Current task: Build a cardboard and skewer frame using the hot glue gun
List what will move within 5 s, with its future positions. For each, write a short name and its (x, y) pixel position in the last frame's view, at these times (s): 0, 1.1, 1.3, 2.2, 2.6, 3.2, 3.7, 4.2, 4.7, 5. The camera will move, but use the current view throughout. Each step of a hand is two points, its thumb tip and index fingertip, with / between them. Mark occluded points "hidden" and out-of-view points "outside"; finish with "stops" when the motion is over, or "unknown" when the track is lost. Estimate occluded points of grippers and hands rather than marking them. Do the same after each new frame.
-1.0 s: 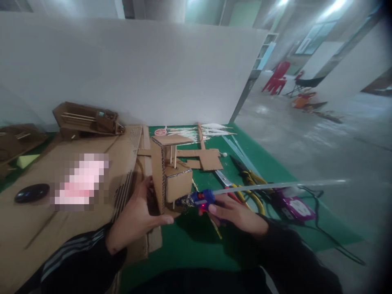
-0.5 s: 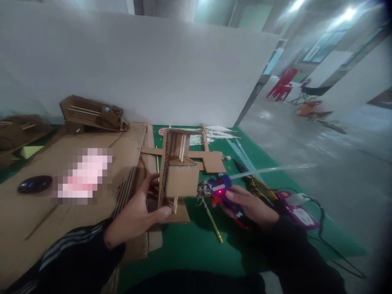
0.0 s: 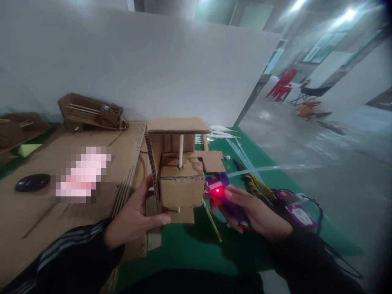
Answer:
cardboard frame with skewers: (177, 171) (187, 171) (187, 171) (187, 171) (186, 170) (185, 170) (184, 170) (182, 171) (184, 175) (188, 178)
blue hot glue gun: (216, 186) (218, 196) (219, 195) (217, 189) (217, 189) (213, 194) (215, 197) (213, 200) (213, 218) (210, 228)
left hand: (168, 212)/(159, 173) (172, 215)/(162, 171) (172, 217)/(162, 171) (172, 215)/(162, 172) (172, 215)/(161, 171) (171, 214)/(158, 171) (171, 218)/(157, 170) (171, 221)/(156, 170) (170, 220)/(161, 173) (170, 227)/(164, 176)
right hand: (221, 189)/(219, 209) (213, 188)/(212, 203) (214, 188)/(213, 203) (216, 188)/(215, 205) (217, 191)/(217, 207) (213, 198)/(212, 214) (215, 203)/(209, 219) (214, 208)/(205, 219) (216, 228)/(199, 214) (215, 237)/(194, 218)

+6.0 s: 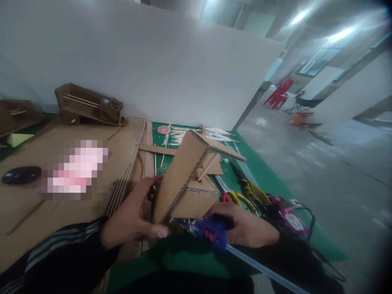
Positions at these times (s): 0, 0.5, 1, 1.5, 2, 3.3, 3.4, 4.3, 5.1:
cardboard frame with skewers: (187, 180) (188, 180) (188, 180) (188, 180) (187, 179) (174, 172) (171, 171) (165, 169) (177, 173)
blue hot glue gun: (209, 232) (209, 233) (209, 233) (210, 233) (212, 233) (228, 214) (229, 213) (232, 201) (220, 202)
left hand: (169, 229)/(163, 176) (168, 230)/(163, 175) (168, 230)/(163, 176) (169, 229)/(163, 176) (169, 228)/(163, 176) (161, 213)/(161, 173) (159, 212)/(161, 175) (160, 211)/(156, 167) (163, 215)/(159, 172)
right hand: (213, 243)/(204, 225) (214, 243)/(205, 226) (213, 243)/(206, 227) (214, 244)/(206, 226) (216, 241)/(208, 226) (234, 228)/(223, 226) (234, 227)/(221, 224) (239, 212)/(222, 216) (224, 207)/(218, 227)

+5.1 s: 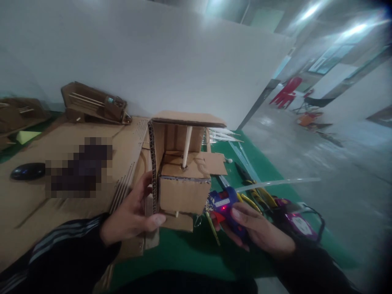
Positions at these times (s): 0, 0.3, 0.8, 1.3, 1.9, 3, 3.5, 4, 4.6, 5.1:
cardboard frame with skewers: (181, 172) (185, 172) (186, 172) (184, 172) (187, 171) hidden hidden (159, 164) (164, 166) (158, 163)
blue hot glue gun: (224, 203) (223, 203) (224, 202) (225, 203) (226, 211) (190, 262) (181, 261) (186, 262) (190, 261) (185, 260)
right hand: (229, 209)/(222, 228) (227, 209)/(219, 223) (228, 209)/(218, 221) (229, 211)/(224, 225) (232, 221)/(224, 229) (201, 279)/(188, 242) (194, 284)/(182, 239) (196, 277)/(185, 239) (200, 276)/(188, 240) (197, 276)/(185, 240)

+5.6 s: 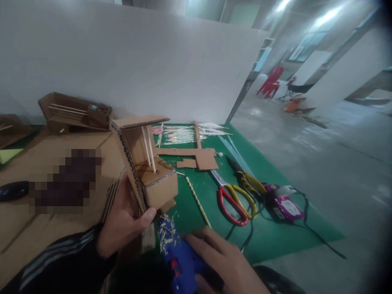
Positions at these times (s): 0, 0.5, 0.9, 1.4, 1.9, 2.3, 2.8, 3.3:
blue hot glue gun: (176, 257) (176, 253) (176, 254) (177, 254) (179, 255) (183, 253) (183, 251) (185, 246)
right hand: (190, 271)/(177, 238) (186, 265)/(177, 235) (185, 267)/(178, 237) (185, 268)/(179, 237) (188, 270)/(181, 240) (193, 264)/(184, 237) (194, 265)/(185, 236) (197, 258)/(185, 232)

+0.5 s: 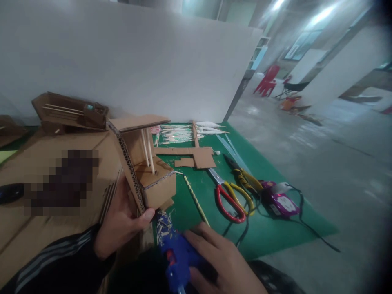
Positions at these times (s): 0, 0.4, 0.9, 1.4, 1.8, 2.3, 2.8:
blue hot glue gun: (174, 252) (174, 252) (175, 253) (176, 253) (181, 251) (181, 249) (183, 244)
right hand: (184, 263)/(175, 234) (183, 264)/(176, 235) (183, 265)/(177, 236) (186, 267)/(179, 238) (191, 262)/(182, 235) (191, 263)/(183, 234) (194, 256)/(183, 230)

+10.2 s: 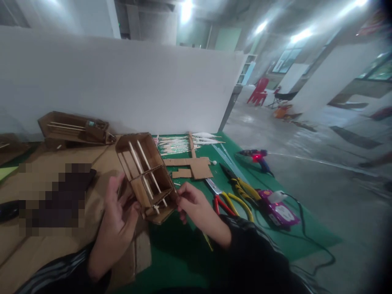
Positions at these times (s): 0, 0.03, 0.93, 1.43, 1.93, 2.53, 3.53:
cardboard frame with skewers: (147, 176) (147, 177) (149, 191) (174, 186) (172, 181) (159, 175) (160, 174)
left hand: (137, 202)/(114, 177) (138, 203)/(120, 177) (137, 201)/(90, 172) (152, 210)/(144, 194) (152, 218)/(147, 205) (157, 212)/(156, 202) (169, 219)/(169, 228)
right hand: (175, 200)/(179, 196) (176, 200)/(180, 196) (197, 195)/(195, 197) (200, 153)/(195, 156) (218, 132)/(214, 133) (221, 166)/(222, 182) (188, 201)/(178, 218)

